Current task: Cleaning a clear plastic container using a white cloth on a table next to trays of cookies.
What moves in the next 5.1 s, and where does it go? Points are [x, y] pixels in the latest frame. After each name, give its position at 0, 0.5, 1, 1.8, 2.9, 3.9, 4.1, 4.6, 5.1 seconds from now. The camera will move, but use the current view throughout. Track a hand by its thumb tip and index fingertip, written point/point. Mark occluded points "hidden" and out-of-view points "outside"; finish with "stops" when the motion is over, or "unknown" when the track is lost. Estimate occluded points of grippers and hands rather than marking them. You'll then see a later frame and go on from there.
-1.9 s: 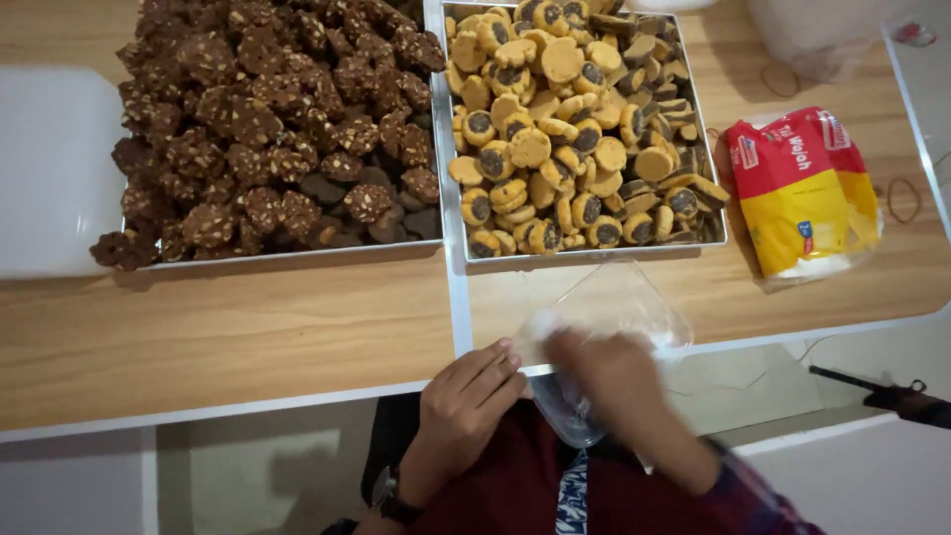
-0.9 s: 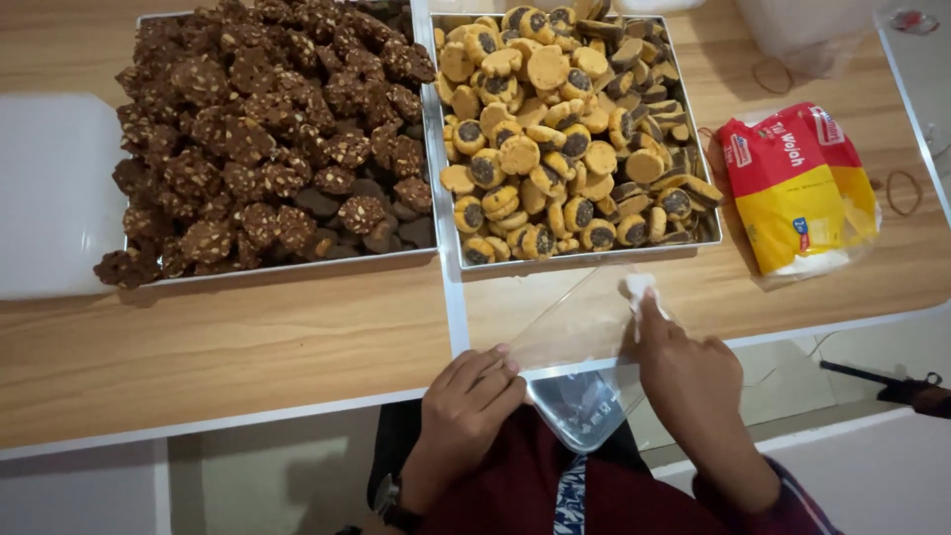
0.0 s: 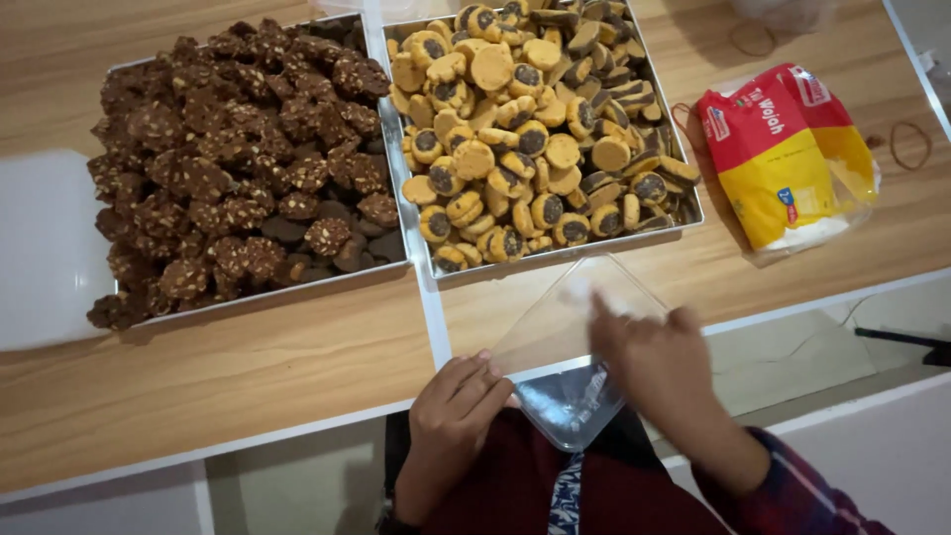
crumpled white tissue: [581, 293] [582, 333] [565, 405] [555, 416] [572, 416] [587, 387] [637, 312] [633, 292] [645, 329]
clear plastic container lid: [585, 351] [585, 350] [571, 343] [566, 345] [569, 338] [586, 347] [591, 350] [593, 350] [594, 358]
left hand: [515, 383]/[508, 388] [516, 385]/[508, 389] [503, 385]/[502, 387] [498, 378]/[500, 386] [501, 386]/[501, 388] [518, 398]/[509, 390] [521, 397]/[509, 395] stops
right hand: [612, 334]/[592, 292] [618, 360]/[586, 325] [594, 410]/[551, 400] [582, 423]/[551, 414] [599, 415]/[556, 411] [635, 392]/[592, 372] [685, 342]/[637, 312] [680, 326]/[635, 281] [671, 370]/[661, 327]

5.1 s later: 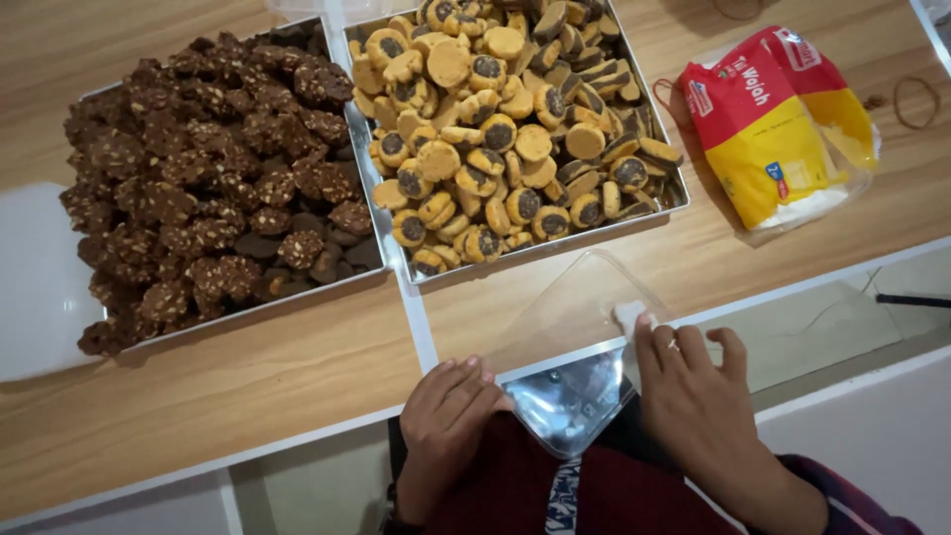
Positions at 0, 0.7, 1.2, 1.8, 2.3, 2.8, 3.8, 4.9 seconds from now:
crumpled white tissue: [632, 317] [583, 279] [633, 321] [561, 392] [600, 313] [568, 420] [735, 267] [665, 241]
clear plastic container lid: [580, 351] [581, 345] [579, 347] [580, 342] [578, 343] [577, 336] [546, 358] outside
left hand: [513, 397]/[496, 393] [514, 392]/[499, 391] [510, 387]/[500, 390] [514, 391]/[501, 391] [501, 383]/[500, 390] [505, 388]/[503, 386] [463, 412]/[459, 409] outside
right hand: [660, 358]/[648, 314] [594, 273]/[615, 283] [644, 316]/[664, 325] [568, 391]/[596, 389] [616, 313]/[625, 296] [585, 420]/[562, 405] [747, 272]/[754, 265] [680, 237]/[689, 227]

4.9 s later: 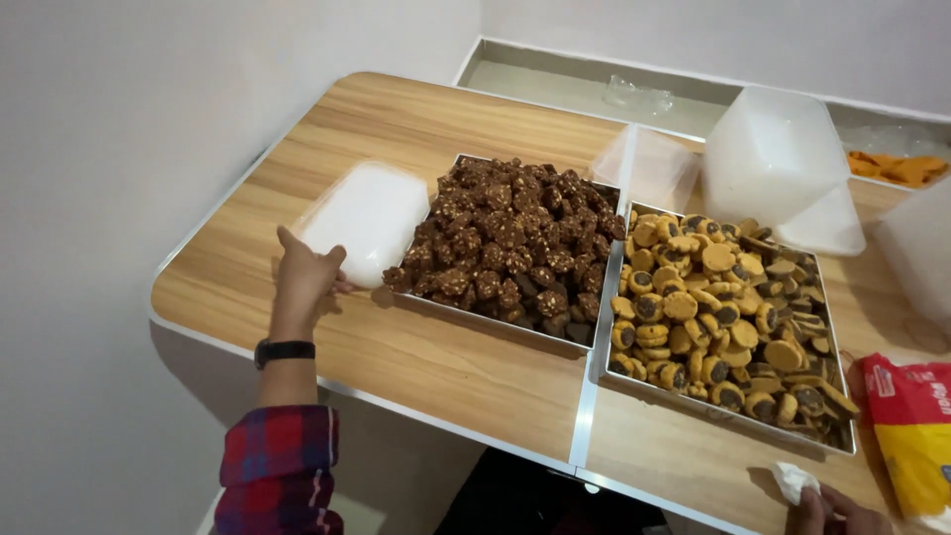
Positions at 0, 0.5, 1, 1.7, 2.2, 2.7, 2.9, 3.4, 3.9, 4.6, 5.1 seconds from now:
crumpled white tissue: [794, 481] [792, 482] [794, 483] [651, 484] [642, 468] [632, 451] [628, 444] outside [772, 487] [744, 492] [670, 483]
clear plastic container lid: [645, 169] [645, 169] [645, 169] [645, 169] [645, 169] [650, 145] [690, 72] [736, 499] [728, 478] [717, 489] [716, 486]
left hand: [339, 250]/[269, 233] [393, 241]/[342, 180] [403, 249]/[348, 197] [440, 178]/[427, 152] [596, 158]/[592, 159] [596, 127]/[588, 116] [633, 38]/[623, 27] outside [688, 524]/[695, 525] outside outside
right hand: [811, 485]/[821, 483] [805, 483]/[811, 481] [807, 484]/[814, 482] [667, 479]/[645, 453] unknown

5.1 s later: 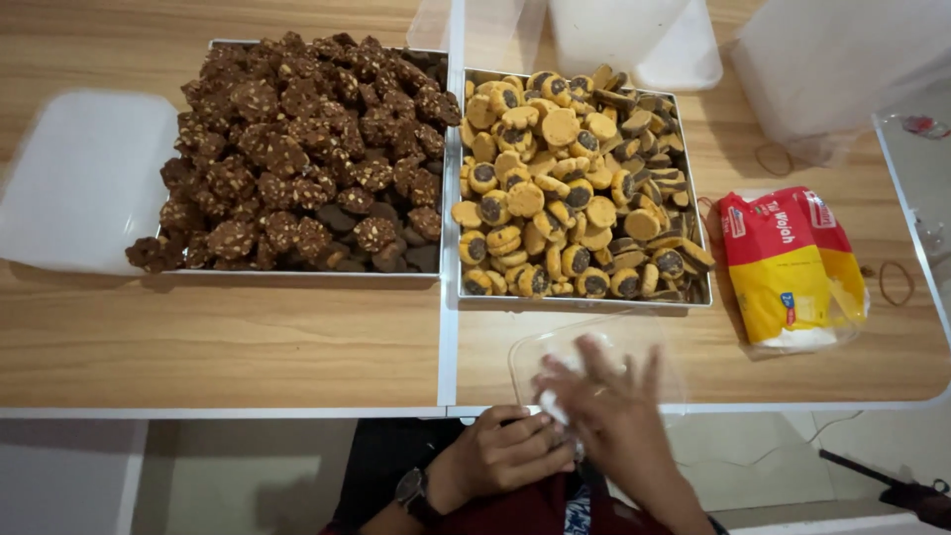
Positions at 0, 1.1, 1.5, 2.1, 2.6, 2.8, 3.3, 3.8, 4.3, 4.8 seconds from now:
crumpled white tissue: [554, 389] [527, 391] [627, 318] [609, 322] [627, 317] [518, 359] [529, 371] [529, 364] [563, 395] [553, 396]
left hand: [572, 459]/[571, 451] [563, 446]/[553, 457] [577, 458]/[572, 446] [581, 458]/[572, 447] [580, 457]/[571, 446] [557, 439]/[553, 457] [563, 441]/[554, 455] [560, 447]/[552, 457] [576, 456]/[566, 448] [568, 457]/[562, 448]
right hand: [554, 413]/[538, 381] [527, 391]/[528, 388] [621, 353]/[619, 337] [604, 353]/[593, 357] [615, 343]/[619, 328] [517, 384]/[514, 366] [530, 383]/[555, 403] [539, 387]/[533, 359] [586, 422]/[562, 389] [578, 420]/[549, 395]

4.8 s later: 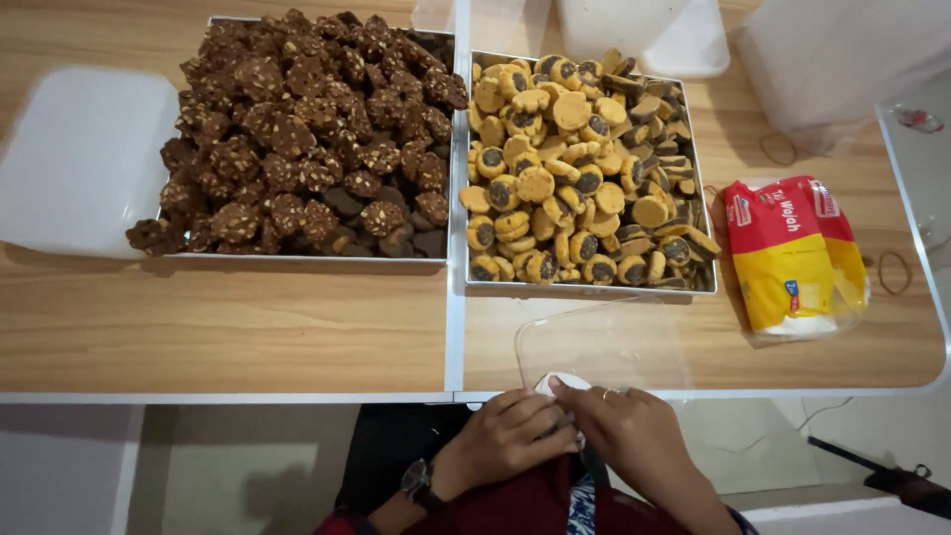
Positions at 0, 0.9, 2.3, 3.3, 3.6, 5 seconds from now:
crumpled white tissue: [559, 385] [603, 398] [655, 337] [710, 363] [577, 379] [563, 391]
clear plastic container lid: [603, 369] [599, 366] [593, 351] [554, 372] [554, 379] [561, 382]
left hand: [575, 444]/[569, 436] [539, 417]/[540, 423] [530, 378]/[508, 332] [491, 371]/[488, 359] [505, 391]/[480, 337] [509, 398]/[495, 356]
right hand: [583, 408]/[555, 384] [650, 413]/[598, 391] [645, 372]/[652, 338] [735, 398]/[730, 395] [590, 416]/[591, 407] [611, 407]/[576, 405]

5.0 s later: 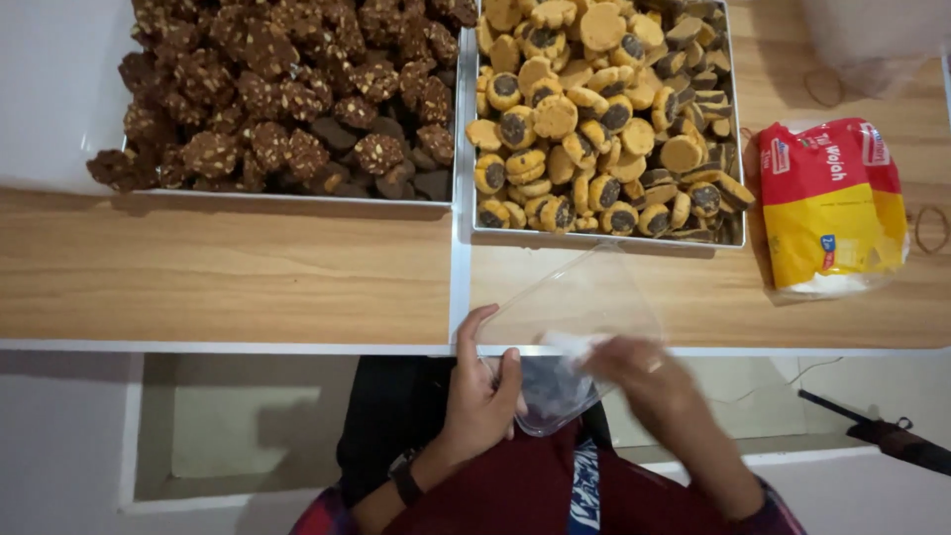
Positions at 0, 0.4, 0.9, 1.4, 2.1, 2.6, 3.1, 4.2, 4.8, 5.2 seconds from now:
crumpled white tissue: [569, 346] [555, 371] [541, 382] [542, 404] [630, 336] [628, 297] [618, 283] [526, 310] [672, 306] [727, 371]
clear plastic container lid: [571, 339] [570, 338] [572, 335] [576, 338] [572, 337] [574, 339] [573, 336] [575, 340] [580, 370] [585, 313]
left hand: [515, 354]/[500, 310] [516, 353]/[501, 309] [516, 350]/[500, 309] [515, 349]/[502, 308] [515, 353]/[495, 309] [516, 353]/[496, 311] [516, 352]/[496, 309] [519, 354]/[502, 313] [537, 392]/[536, 338] [572, 421]/[619, 429]
right hand: [618, 363]/[583, 361] [596, 381]/[578, 382] [563, 404]/[549, 412] [571, 428]/[548, 416] [656, 352]/[637, 350] [659, 331]/[632, 316] [630, 328]/[626, 301] [545, 355]/[531, 336] [708, 329]/[687, 316] [780, 324]/[715, 318]

